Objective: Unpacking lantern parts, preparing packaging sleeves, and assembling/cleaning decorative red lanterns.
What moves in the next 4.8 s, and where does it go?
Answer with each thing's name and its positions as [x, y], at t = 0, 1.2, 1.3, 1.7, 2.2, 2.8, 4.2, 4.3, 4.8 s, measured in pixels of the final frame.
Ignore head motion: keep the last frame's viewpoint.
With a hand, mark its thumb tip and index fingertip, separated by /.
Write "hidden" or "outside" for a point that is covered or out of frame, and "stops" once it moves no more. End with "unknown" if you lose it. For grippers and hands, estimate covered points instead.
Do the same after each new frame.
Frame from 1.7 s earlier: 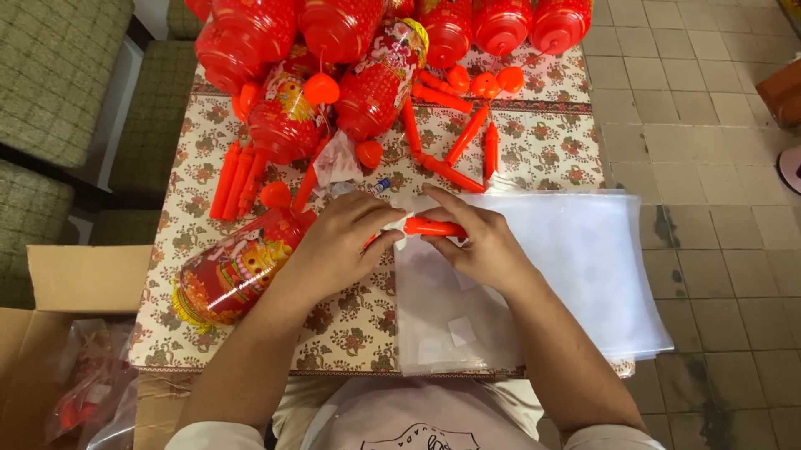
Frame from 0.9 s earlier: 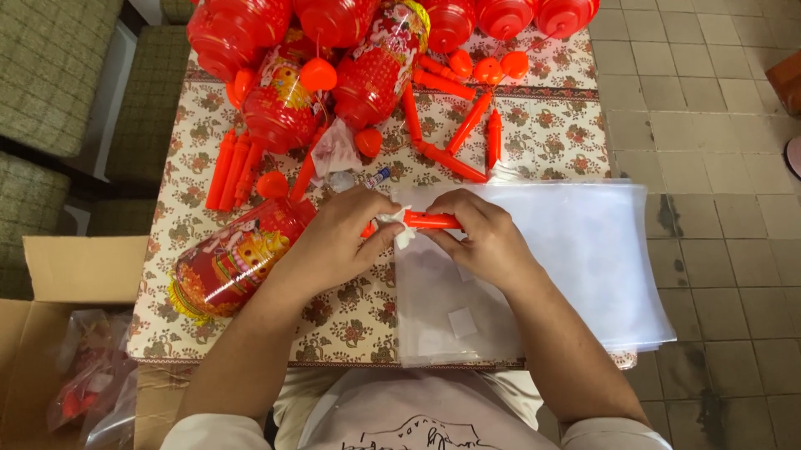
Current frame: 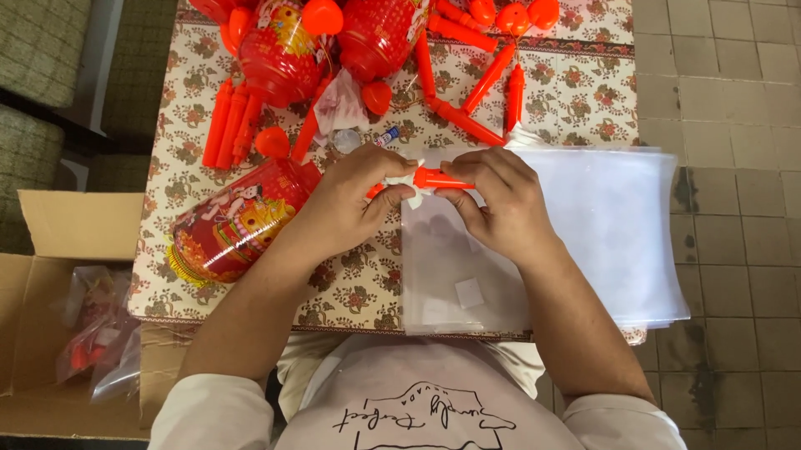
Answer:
white wiping tissue: [408, 184] [375, 140] [379, 142] [393, 148] [414, 167] [412, 211] [419, 197] [420, 198] [415, 206]
red plastic lantern handle with heart charm: [441, 180] [447, 193] [467, 204] [467, 204] [486, 193] [474, 188] [470, 189] [468, 190] [457, 201]
left hand: [412, 190]/[410, 176] [375, 143]/[361, 131] [382, 149]/[364, 136] [388, 152]/[382, 133] [400, 161]/[412, 156] [415, 195]/[428, 172] [414, 188]/[419, 181] [418, 199]/[434, 174] [414, 214]/[416, 185]
right hand: [434, 185]/[439, 168] [439, 215]/[434, 175] [409, 230]/[407, 183] [375, 239]/[387, 217] [406, 200]/[411, 198] [427, 178]/[429, 182] [436, 177]/[436, 183] [440, 176]/[440, 183] [421, 198]/[421, 193]

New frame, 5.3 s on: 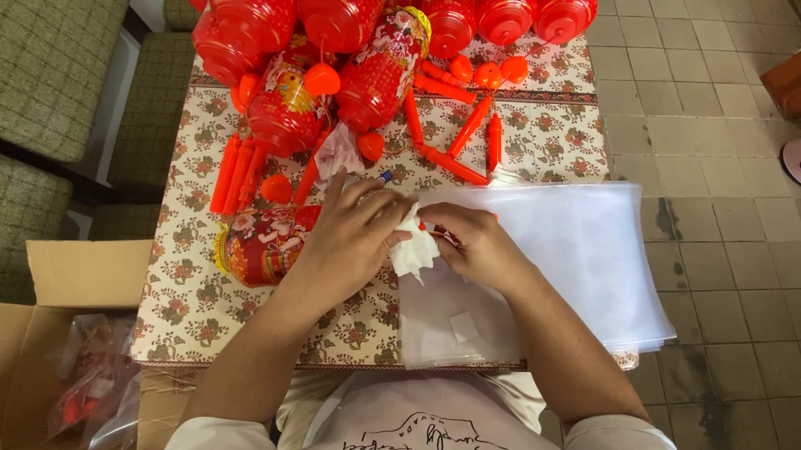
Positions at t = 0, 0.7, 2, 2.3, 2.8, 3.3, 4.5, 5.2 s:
white wiping tissue: [413, 247] [410, 228] [414, 211] [414, 217] [405, 222] [404, 232] [406, 241] [387, 237]
red plastic lantern handle with heart charm: [441, 231] [443, 237] [444, 221] [419, 228] [423, 225] [424, 230] [425, 233] [418, 230]
left hand: [414, 235]/[411, 207] [414, 247]/[419, 211] [414, 244]/[413, 210] [403, 234]/[412, 196] [398, 230]/[398, 211] [400, 241]/[403, 216] [404, 253]/[399, 229] [382, 241]/[385, 222]
right hand: [428, 230]/[417, 220] [420, 232]/[415, 220] [433, 210]/[433, 211] [422, 214]/[424, 220] [419, 216]/[420, 218] [420, 223]/[419, 227] [419, 224]/[415, 227] [427, 215]/[429, 217]

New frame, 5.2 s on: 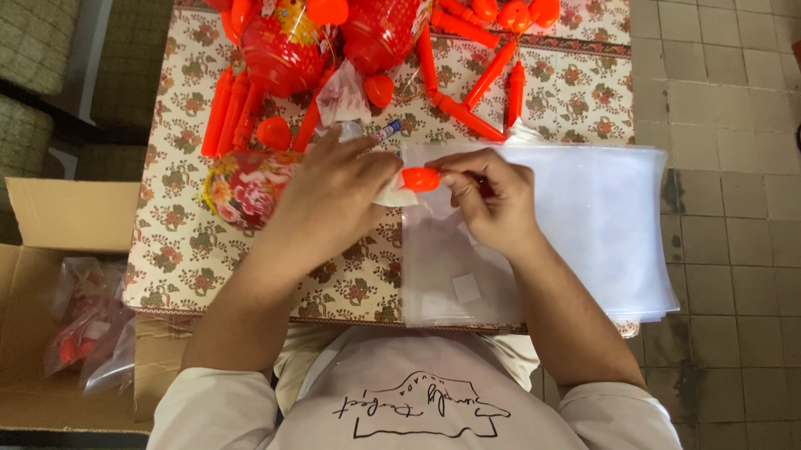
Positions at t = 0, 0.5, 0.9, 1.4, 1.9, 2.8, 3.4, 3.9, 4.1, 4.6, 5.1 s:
red printed lantern with yellow fringe: [260, 190] [353, 190] [356, 192] [397, 192] [398, 219] [422, 170] [415, 153] [417, 193] [425, 196] [426, 210] [422, 192]
white wiping tissue: [396, 190] [383, 183] [373, 180] [358, 140] [421, 191] [440, 165] [458, 150] [446, 148] [447, 165] [454, 160] [467, 136]
red plastic lantern handle with heart charm: [438, 181] [462, 160] [469, 161] [464, 162] hidden hidden hidden hidden hidden hidden hidden
left hand: [389, 195]/[394, 173] [386, 190]/[394, 156] [387, 228]/[382, 158] [421, 201]/[397, 159] [432, 261]/[414, 177] [447, 226]/[419, 122] [437, 206]/[396, 110] [428, 195]/[421, 119] [432, 200]/[420, 118] [419, 192]/[423, 126] [394, 187]/[409, 117]
right hand: [441, 167]/[443, 171] [477, 143]/[480, 146] [469, 143]/[470, 138] [487, 144]/[476, 117] [423, 195]/[422, 185] [445, 208]/[438, 184] [460, 202]/[455, 182] [450, 225]/[451, 163] [443, 228]/[452, 170] [446, 228]/[469, 158] [448, 199]/[470, 124]

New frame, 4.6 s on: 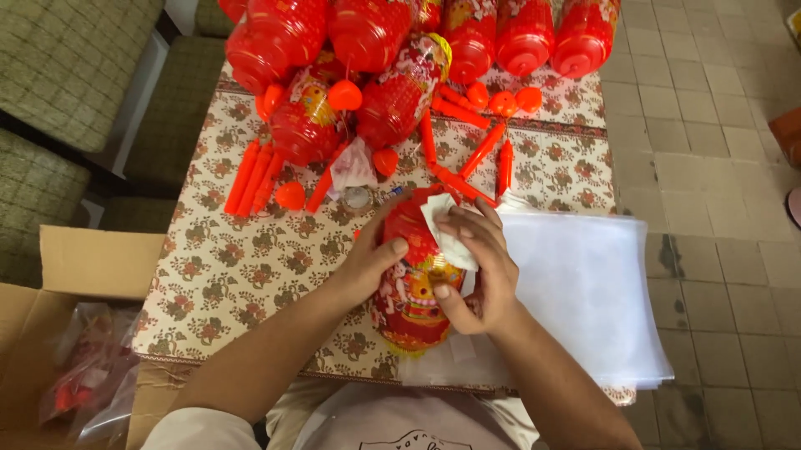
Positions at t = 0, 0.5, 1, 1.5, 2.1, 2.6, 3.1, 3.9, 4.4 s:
red printed lantern with yellow fringe: [417, 271] [418, 256] [420, 247] [415, 253] [404, 249] [392, 243] [394, 247] [402, 256] [402, 260]
white wiping tissue: [446, 228] [457, 208] [447, 206] [442, 217] [445, 215] [421, 240] [417, 245] [443, 229] [445, 220]
left hand: [415, 253]/[421, 195] [394, 248]/[409, 188] [425, 272]/[401, 168] [433, 277]/[421, 181] [402, 223]/[403, 166] [366, 205]/[399, 168] [370, 209]/[402, 186] [406, 283]/[406, 182] [414, 292]/[412, 191]
right hand: [439, 286]/[458, 226] [441, 260]/[459, 198] [428, 266]/[443, 214] [436, 271]/[443, 222] [445, 284]/[448, 232] [439, 295]/[430, 242] [433, 301]/[420, 251] [431, 292]/[443, 229] [416, 301]/[440, 234]

